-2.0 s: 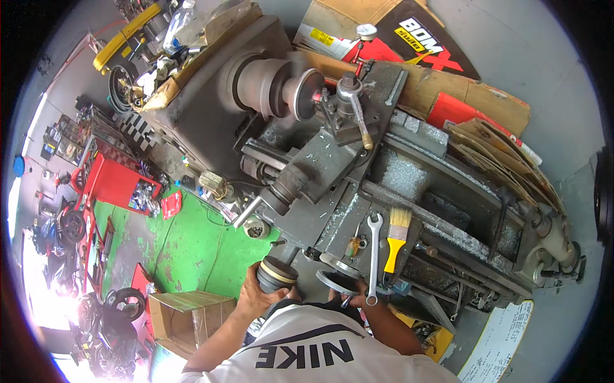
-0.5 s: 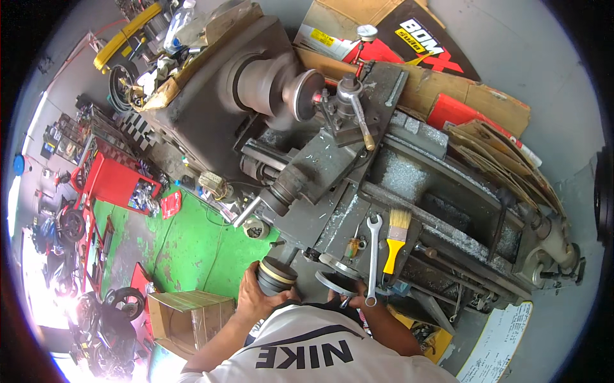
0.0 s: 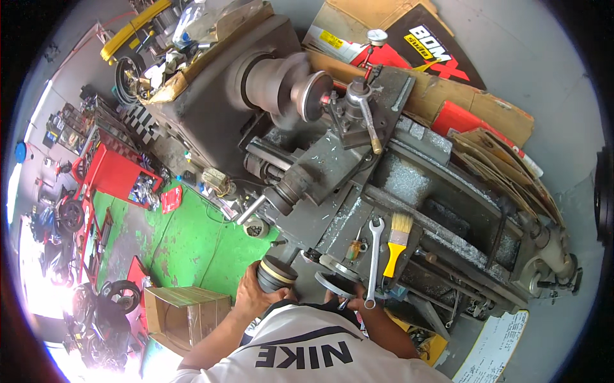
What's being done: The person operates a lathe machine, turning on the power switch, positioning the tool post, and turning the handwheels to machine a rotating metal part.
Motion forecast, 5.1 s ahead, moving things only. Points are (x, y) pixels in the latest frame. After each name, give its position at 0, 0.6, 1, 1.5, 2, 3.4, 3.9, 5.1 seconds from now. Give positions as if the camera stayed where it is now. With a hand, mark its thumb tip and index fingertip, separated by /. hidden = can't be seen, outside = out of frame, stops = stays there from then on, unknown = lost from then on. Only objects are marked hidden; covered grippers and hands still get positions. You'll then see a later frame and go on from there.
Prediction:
left hand: (287, 293)/(260, 264) (289, 294)/(259, 265) (288, 294)/(258, 264) (288, 292)/(259, 264) (291, 292)/(257, 262) (289, 290)/(255, 264) (255, 269)/(248, 264) (266, 281)/(271, 263)
right hand: (348, 274)/(335, 277) (349, 277)/(330, 284) (350, 275)/(334, 279) (349, 276)/(334, 279) (349, 277)/(334, 280) (350, 277)/(335, 280) (355, 303)/(354, 297) (279, 283)/(279, 261)

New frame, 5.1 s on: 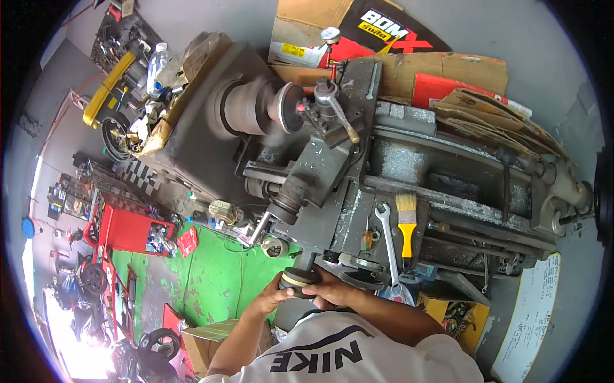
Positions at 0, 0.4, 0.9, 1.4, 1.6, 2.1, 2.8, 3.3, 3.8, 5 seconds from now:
left hand: (293, 293)/(294, 275) (313, 300)/(284, 275) (306, 300)/(285, 275) (313, 297)/(284, 275) (309, 300)/(286, 276) (312, 298)/(285, 274) (311, 300)/(289, 275) (306, 300)/(287, 276) (313, 298)/(287, 273) (314, 300)/(285, 271)

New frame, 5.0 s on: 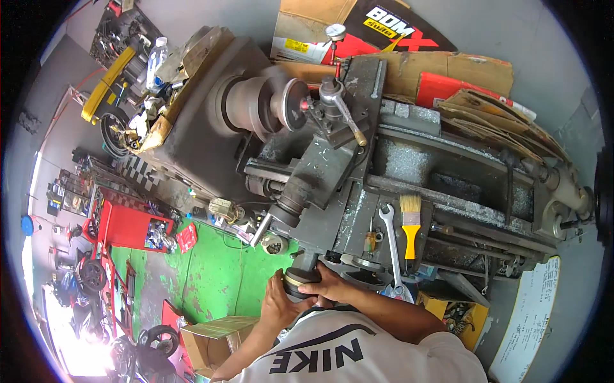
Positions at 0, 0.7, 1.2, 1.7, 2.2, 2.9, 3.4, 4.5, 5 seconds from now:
left hand: (316, 301)/(286, 271) (316, 299)/(288, 273) (311, 300)/(288, 274) (317, 298)/(288, 271) (312, 301)/(289, 274) (312, 301)/(288, 274) (310, 300)/(290, 272) (251, 269)/(271, 274) (259, 271)/(281, 280)
right hand: (303, 289)/(303, 272) (303, 289)/(302, 270) (309, 290)/(303, 272) (304, 289)/(307, 270) (332, 299)/(338, 287) (360, 309)/(371, 322) (358, 303)/(375, 286) (360, 300)/(358, 306) (354, 312)/(371, 302)

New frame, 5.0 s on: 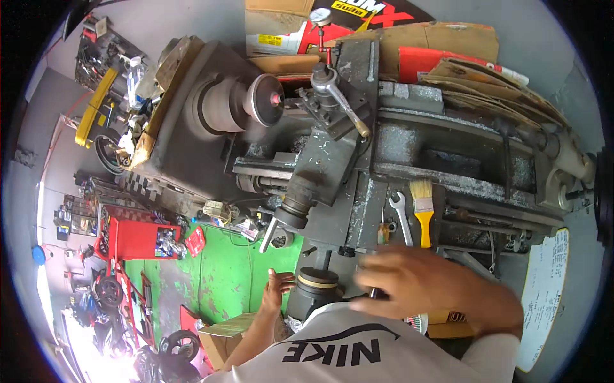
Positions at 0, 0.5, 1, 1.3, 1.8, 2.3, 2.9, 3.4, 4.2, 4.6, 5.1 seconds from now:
ratchet wrench with tan grip: (344, 102) (344, 102) (344, 102) (344, 102) (372, 90) (339, 57) (339, 57) (339, 57) (340, 57) (368, 80) (348, 102)
left hand: (268, 270)/(291, 276) (261, 291)/(287, 290) (270, 307)/(292, 307) (281, 324)/(299, 327) (287, 331)/(302, 334) (279, 320)/(294, 323) (284, 298)/(307, 298) (299, 297)/(320, 297) (309, 297)/(323, 297) (320, 302)/(323, 297) (320, 303)/(322, 299)
right hand: (363, 309)/(380, 297) (300, 206)/(314, 206) (319, 203)/(333, 202) (322, 198)/(337, 199) (388, 114)/(398, 100) (362, 122)/(344, 77) (339, 122)/(352, 82) (340, 120)/(354, 80) (347, 41)/(349, 43) (389, 95)/(394, 77) (385, 125)/(385, 118)

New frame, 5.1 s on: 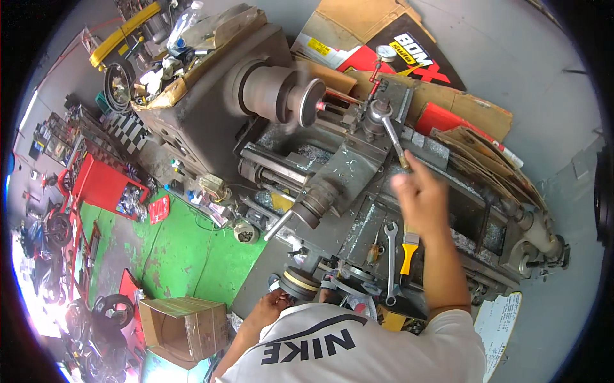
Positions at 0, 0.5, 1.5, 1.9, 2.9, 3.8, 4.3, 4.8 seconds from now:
cross-slide handwheel with brass ring: (299, 283) (298, 285) (294, 284) (297, 285) (299, 284) (289, 291) (291, 293) (294, 291)
ratchet wrench with tan grip: (392, 135) (382, 150) stops
dial indicator on red arm stand: (379, 68) (379, 68) (379, 68) (379, 68) (379, 68) (368, 78) (374, 82) (391, 74)
left hand: (285, 303)/(287, 301) (287, 302)/(288, 299) (283, 301)/(285, 294) (296, 311)/(299, 310) (291, 301)/(295, 299) (299, 302)/(305, 294) (305, 297)/(308, 291) (307, 311)/(311, 302)
right hand: (411, 163)/(409, 158) (499, 130)/(489, 153) (349, 314)/(351, 307) (336, 308)/(330, 300) (349, 319)/(342, 319) (350, 115)/(360, 110) (358, 117)/(365, 118) (389, 115)/(394, 106)

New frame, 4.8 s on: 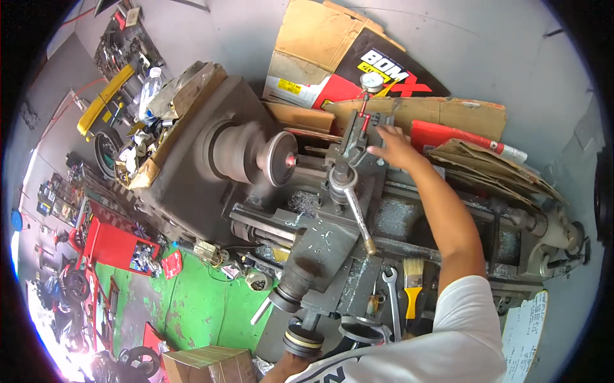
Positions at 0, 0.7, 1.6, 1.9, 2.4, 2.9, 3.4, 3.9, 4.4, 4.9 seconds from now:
cross-slide handwheel with brass ring: (303, 342) (310, 338) (311, 335) (314, 334) (306, 333) (302, 329) (298, 327) (299, 327) (290, 327) (289, 328)
silver carriage handwheel: (362, 333) (362, 333) (363, 333) (365, 328) (360, 327) (353, 325) (347, 326) (349, 327) (352, 323) (346, 328)
left hand: (320, 358)/(323, 348) (302, 361)/(314, 354) (313, 358)/(324, 352) (307, 352)/(312, 354) (310, 360)/(313, 360) (297, 358)/(302, 357) (295, 353)/(298, 352) (304, 353)/(309, 352) (299, 361)/(304, 359) (287, 355)/(288, 353)
right hand: (371, 147)/(376, 135) (387, 370)/(383, 371) (355, 342)/(348, 346) (359, 334)/(355, 338) (353, 334)/(350, 338) (338, 331)/(334, 335) (352, 346)/(347, 349) (349, 344)/(343, 344) (345, 332)/(341, 335) (353, 345)/(347, 345)

